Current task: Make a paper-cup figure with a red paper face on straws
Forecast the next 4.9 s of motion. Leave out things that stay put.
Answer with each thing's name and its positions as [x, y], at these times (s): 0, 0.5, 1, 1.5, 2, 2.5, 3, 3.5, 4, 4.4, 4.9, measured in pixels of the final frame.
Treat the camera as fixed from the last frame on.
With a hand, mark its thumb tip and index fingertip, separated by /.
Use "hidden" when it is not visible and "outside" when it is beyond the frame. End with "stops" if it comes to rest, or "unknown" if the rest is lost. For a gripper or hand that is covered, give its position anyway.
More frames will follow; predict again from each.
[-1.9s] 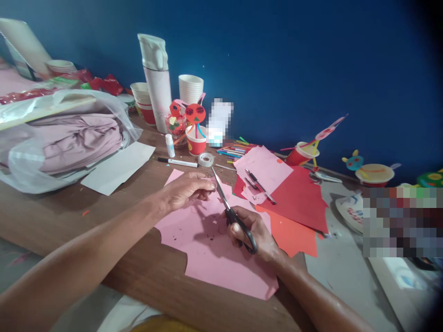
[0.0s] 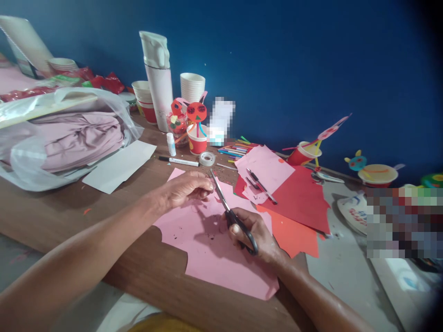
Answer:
left hand: [216, 189]/[210, 191] [215, 191]/[207, 195] [218, 189]/[212, 193] [219, 186]/[216, 188] [214, 188]/[215, 188] [213, 189]/[213, 189] [222, 183]/[220, 188] [217, 185]/[217, 186] stops

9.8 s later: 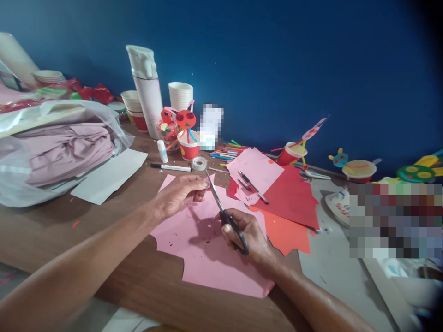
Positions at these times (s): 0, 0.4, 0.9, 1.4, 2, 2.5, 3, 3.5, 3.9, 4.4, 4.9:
small pink paper cutout: [207, 182] [206, 183] [200, 186] [198, 187] [198, 187] [207, 181] stops
left hand: [211, 183]/[210, 186] [210, 186]/[206, 187] [204, 191]/[202, 191] [201, 194]/[202, 194] [201, 194]/[202, 192] [213, 186]/[207, 190] [207, 186]/[205, 189] [207, 187]/[206, 190] [207, 188]/[206, 190] [206, 189]/[204, 191] [208, 186]/[208, 189]
right hand: [220, 225]/[218, 223] [220, 226]/[218, 222] [219, 232]/[215, 229] [219, 233]/[216, 232] [219, 232]/[216, 230] [221, 224]/[219, 222] stops

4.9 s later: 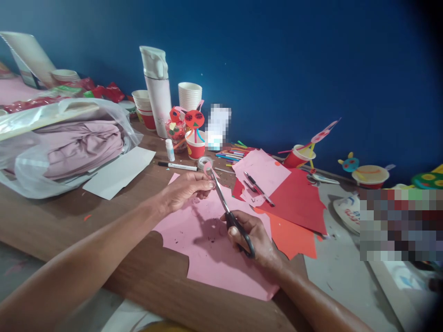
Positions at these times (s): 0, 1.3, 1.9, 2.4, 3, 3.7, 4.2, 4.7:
left hand: [215, 185]/[215, 188] [212, 188]/[211, 191] [212, 188]/[213, 190] [214, 185]/[214, 189] [213, 186]/[212, 189] [212, 187]/[210, 189] [209, 188]/[206, 191] [209, 189]/[206, 192]

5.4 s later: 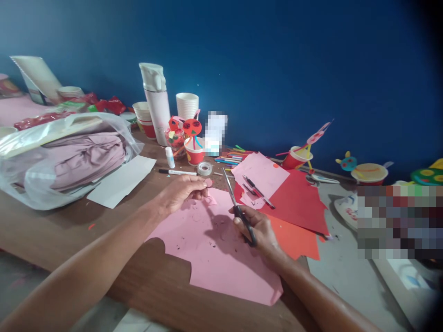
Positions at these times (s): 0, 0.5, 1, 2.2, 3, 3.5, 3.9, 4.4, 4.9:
small pink paper cutout: [209, 183] [206, 180] [194, 199] [186, 193] [187, 203] [190, 206] [198, 208] [199, 204] [205, 198]
small pink paper cutout: hidden hidden hidden hidden hidden [201, 219] [206, 210] [204, 209] hidden
left hand: [212, 184]/[212, 190] [209, 180]/[206, 189] [198, 199]/[193, 208] [190, 192]/[187, 196] [186, 207]/[184, 214] [191, 206]/[185, 216] [198, 206]/[197, 215] [198, 202]/[196, 214] [206, 199]/[208, 198]
right hand: [232, 218]/[231, 213] [238, 218]/[237, 207] [251, 219]/[247, 218] unknown

